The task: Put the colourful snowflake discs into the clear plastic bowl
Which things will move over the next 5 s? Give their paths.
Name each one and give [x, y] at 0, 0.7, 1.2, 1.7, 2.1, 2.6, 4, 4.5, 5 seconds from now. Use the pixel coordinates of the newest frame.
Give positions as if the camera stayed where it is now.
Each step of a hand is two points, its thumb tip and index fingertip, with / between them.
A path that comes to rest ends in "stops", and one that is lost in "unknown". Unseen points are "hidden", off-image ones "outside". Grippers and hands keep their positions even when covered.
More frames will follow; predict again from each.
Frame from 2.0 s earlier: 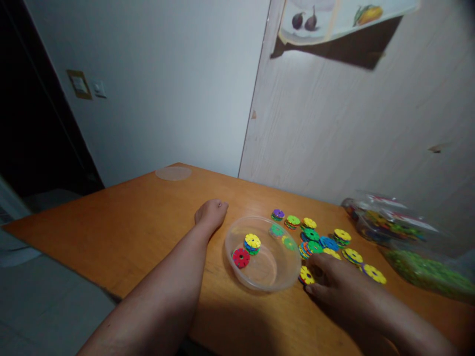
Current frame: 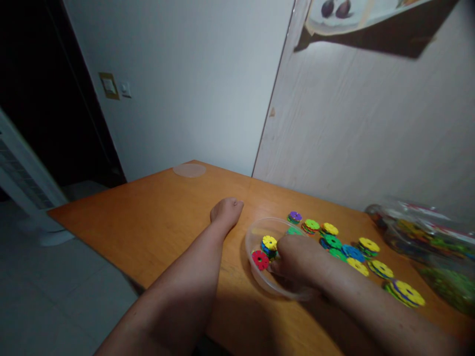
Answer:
red snowflake disc: [334, 291] [334, 291] [334, 291] [334, 291] [334, 291] [334, 291] [280, 238] [275, 241] [272, 240]
right hand: [272, 266]/[282, 263] [281, 236]/[285, 244] [283, 243]/[283, 249] [287, 283]/[280, 294] [283, 278]/[274, 288] [311, 239]/[314, 250] [285, 244]/[284, 240] [285, 244]/[282, 243] [286, 238]/[282, 236]

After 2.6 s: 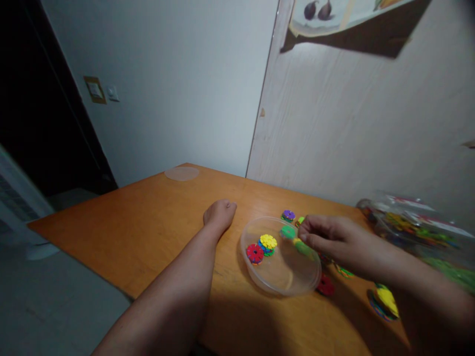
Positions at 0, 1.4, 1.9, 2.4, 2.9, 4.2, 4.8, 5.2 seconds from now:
red snowflake disc: [325, 286] [273, 238] [268, 241] stops
yellow snowflake disc: hidden [325, 285] [325, 285] [325, 285] [324, 284] [254, 251] stops
orange snowflake disc: hidden hidden hidden hidden hidden [322, 291] [322, 283] [325, 282]
right hand: [302, 238]/[306, 248] [278, 244]/[278, 239] [278, 244]/[276, 243] [279, 237]/[275, 235] [331, 275]/[332, 277] [259, 256]/[261, 245] [326, 289]/[328, 289] [328, 288]/[329, 288]

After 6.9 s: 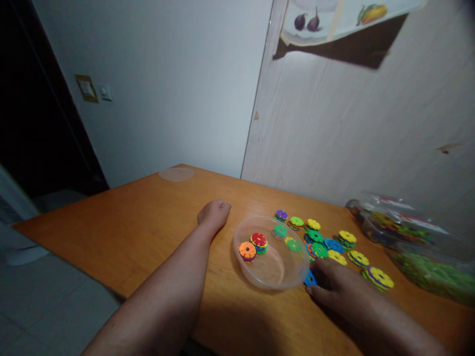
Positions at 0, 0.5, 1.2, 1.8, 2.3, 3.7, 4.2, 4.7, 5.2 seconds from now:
blue snowflake disc: [310, 279] [290, 239] [258, 238] [258, 238] [258, 238] [258, 238] [258, 238] hidden hidden
green snowflake disc: hidden [311, 282] [311, 282] [310, 280] [272, 246] [247, 251] stops
blue snowflake disc: hidden hidden hidden hidden [308, 287] [312, 280] [311, 244] [260, 234] [258, 237]
right hand: [313, 286]/[312, 280] [295, 250]/[292, 238] [313, 248]/[320, 260] [314, 287]/[316, 284] [278, 255]/[276, 247] [310, 282]/[314, 280] [320, 237]/[319, 246] [269, 229]/[266, 232] [275, 240]/[272, 247]

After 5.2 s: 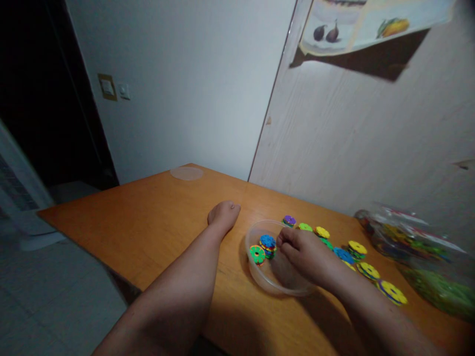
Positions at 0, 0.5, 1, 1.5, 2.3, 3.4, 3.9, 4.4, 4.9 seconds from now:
green snowflake disc: [329, 258] [329, 258] [326, 258] [328, 242] [282, 263] [282, 263] hidden hidden hidden
yellow snowflake disc: hidden hidden hidden [331, 260] hidden [303, 247] [281, 259] stops
right hand: [286, 244]/[282, 251] [340, 258]/[333, 250] [337, 267]/[324, 252] [331, 252]/[326, 239] [315, 247]/[303, 241] [313, 256]/[304, 242] [306, 258]/[294, 257] [290, 275]/[285, 276] [331, 241]/[326, 239]

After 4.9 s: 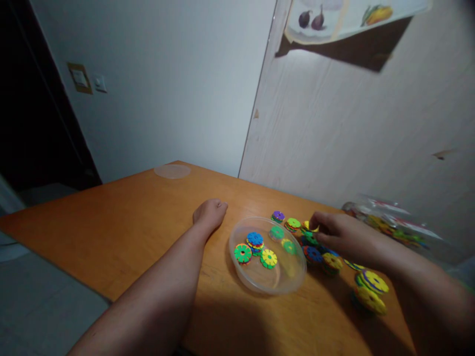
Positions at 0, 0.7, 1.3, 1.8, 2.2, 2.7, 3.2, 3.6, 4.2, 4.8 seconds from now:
blue snowflake disc: [313, 254] [311, 253] [284, 248] [272, 267] [272, 267] [272, 267] [272, 267] hidden hidden hidden
orange snowflake disc: hidden hidden hidden [312, 255] [312, 254] [315, 252] [276, 260] [273, 265] [272, 264] [275, 259]
right hand: [317, 236]/[312, 234] [323, 261]/[305, 247] [294, 258]/[285, 245] [315, 247]/[309, 240] [322, 259]/[315, 254] [322, 254]/[314, 244] [281, 268]/[281, 257] [276, 273]/[280, 263] [273, 272]/[278, 264] [282, 259]/[279, 256]

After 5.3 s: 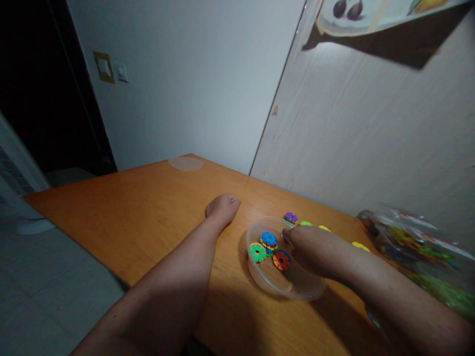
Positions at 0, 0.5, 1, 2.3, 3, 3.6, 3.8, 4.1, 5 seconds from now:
left hand: [238, 201]/[233, 209] [238, 201]/[233, 210] [239, 201]/[233, 210] [286, 221]/[277, 224] [295, 231]/[290, 227] [305, 248]/[299, 236] [302, 246]/[297, 235] [296, 235]/[295, 227] [290, 270]/[295, 260]
right hand: [297, 256]/[290, 250] [294, 273]/[283, 280] [337, 265]/[341, 280] [316, 285]/[302, 270] [319, 280]/[307, 270] [315, 280]/[307, 278] [316, 281]/[307, 281] [315, 281]/[308, 283] [313, 280]/[308, 285]

